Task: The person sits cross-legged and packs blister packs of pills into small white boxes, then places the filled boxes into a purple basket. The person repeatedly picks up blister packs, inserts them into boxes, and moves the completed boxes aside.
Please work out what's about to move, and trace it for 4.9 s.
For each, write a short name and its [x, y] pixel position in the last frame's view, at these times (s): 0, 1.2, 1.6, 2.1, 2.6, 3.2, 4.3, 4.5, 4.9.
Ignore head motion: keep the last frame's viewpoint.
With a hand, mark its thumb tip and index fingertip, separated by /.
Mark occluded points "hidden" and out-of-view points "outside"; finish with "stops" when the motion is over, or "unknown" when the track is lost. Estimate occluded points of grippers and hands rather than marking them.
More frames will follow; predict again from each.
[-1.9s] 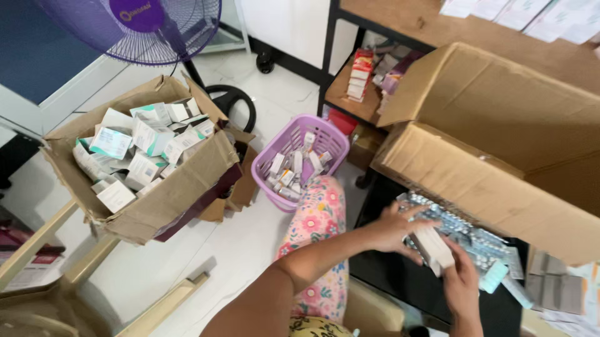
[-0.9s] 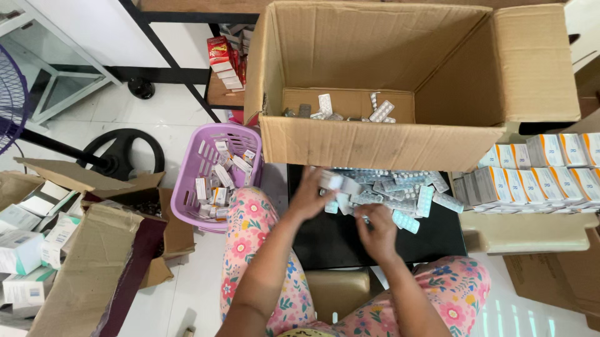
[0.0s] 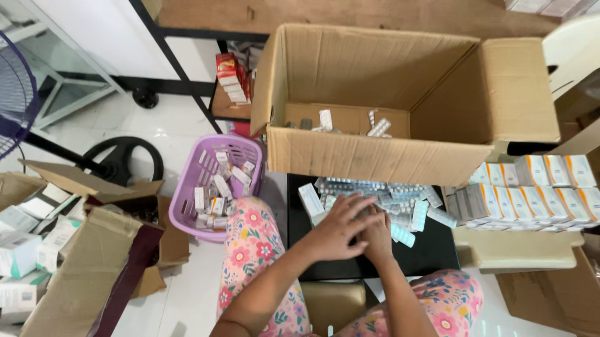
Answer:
stack of silver blister packs: hidden hidden hidden [332, 208] [339, 211] [316, 195] [318, 196] [336, 207] [325, 197]
left hand: [364, 239]/[381, 211] [367, 189]/[356, 167] [321, 195]/[326, 191] [330, 199]/[337, 197] [344, 209]/[344, 200] [310, 185]/[316, 184] [327, 198]/[324, 182] [349, 213]/[339, 197] [331, 201]/[330, 185]
right hand: [354, 224]/[358, 203] [376, 213]/[377, 212] [362, 225]/[358, 218] [366, 219]/[368, 211] [345, 223]/[343, 216] [342, 225]/[344, 218] [349, 222]/[351, 222] [351, 221]/[353, 220] [374, 224]/[378, 218]

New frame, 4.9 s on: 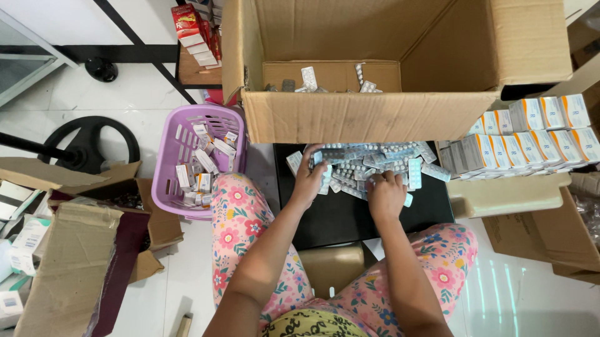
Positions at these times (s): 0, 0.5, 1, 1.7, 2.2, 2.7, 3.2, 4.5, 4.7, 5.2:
stack of silver blister packs: [318, 161] [327, 171] [337, 176] [339, 176] [329, 171] [330, 172] [325, 171] [320, 177] [322, 180] [333, 197]
left hand: [325, 164]/[322, 147] [342, 172]/[336, 164] [346, 184]/[343, 166] [356, 182]/[345, 162] [340, 166]/[335, 155] [345, 171]/[336, 156] [340, 174]/[329, 160] [332, 174]/[330, 166] [332, 175]/[330, 169] [347, 189]/[350, 185]
right hand: [370, 184]/[374, 178] [369, 182]/[372, 178] [379, 178]/[381, 171] [355, 195]/[359, 189] [385, 180]/[387, 177] [383, 176]/[383, 174] [366, 184]/[370, 178] [372, 187]/[374, 183] [373, 182]/[375, 182] [333, 230]/[353, 178]

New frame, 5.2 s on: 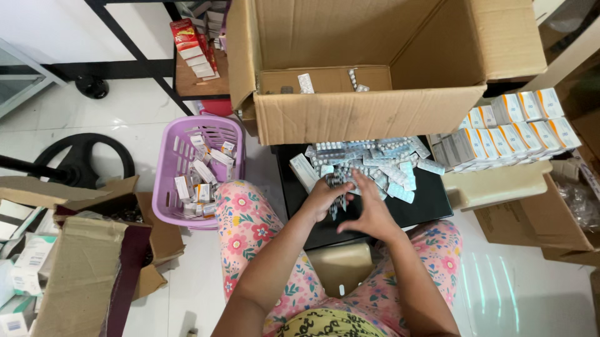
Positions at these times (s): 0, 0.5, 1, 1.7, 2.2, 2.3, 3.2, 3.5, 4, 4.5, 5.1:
stack of silver blister packs: [337, 194] [346, 200] [330, 181] [336, 187] [346, 202] [346, 202] [341, 186] stops
left hand: [350, 185]/[351, 182] [356, 197]/[357, 196] [341, 180]/[334, 167] [348, 186]/[350, 181] [356, 204]/[359, 196] [356, 204]/[359, 195] [350, 186]/[347, 178] [349, 187]/[345, 177] stops
right hand: [341, 226]/[357, 173] [336, 224]/[354, 174] [378, 196]/[381, 184] [340, 212]/[363, 180] [335, 227]/[355, 174] [334, 222]/[353, 174] [354, 196]/[356, 190] [354, 195]/[356, 191] [347, 200]/[354, 190] [347, 200]/[356, 189] [341, 203]/[356, 189]

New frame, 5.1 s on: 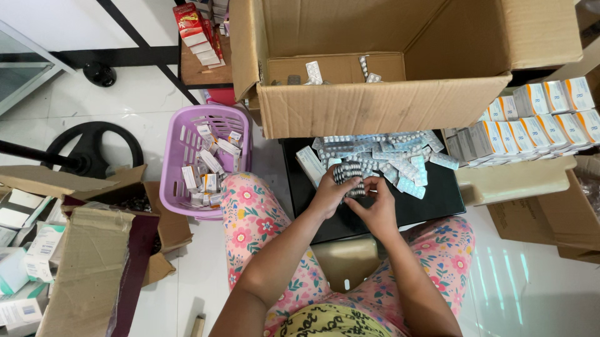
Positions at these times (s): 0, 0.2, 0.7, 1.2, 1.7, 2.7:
small white medicine box: [311, 166] [311, 166] [311, 166] [311, 166] [312, 166] [309, 182]
stack of silver blister packs: [350, 179] [349, 178] [346, 182] [349, 186] [398, 181] [333, 200]
left hand: [357, 180]/[352, 171] [356, 178]/[351, 170] [356, 176]/[352, 163] [356, 176]/[348, 168] [328, 183]/[326, 157] [312, 187]/[315, 172]
right hand: [349, 200]/[365, 185] [348, 198]/[363, 183] [341, 207]/[358, 184] [348, 206]/[363, 181] [402, 189]/[401, 182] [341, 209]/[336, 199]

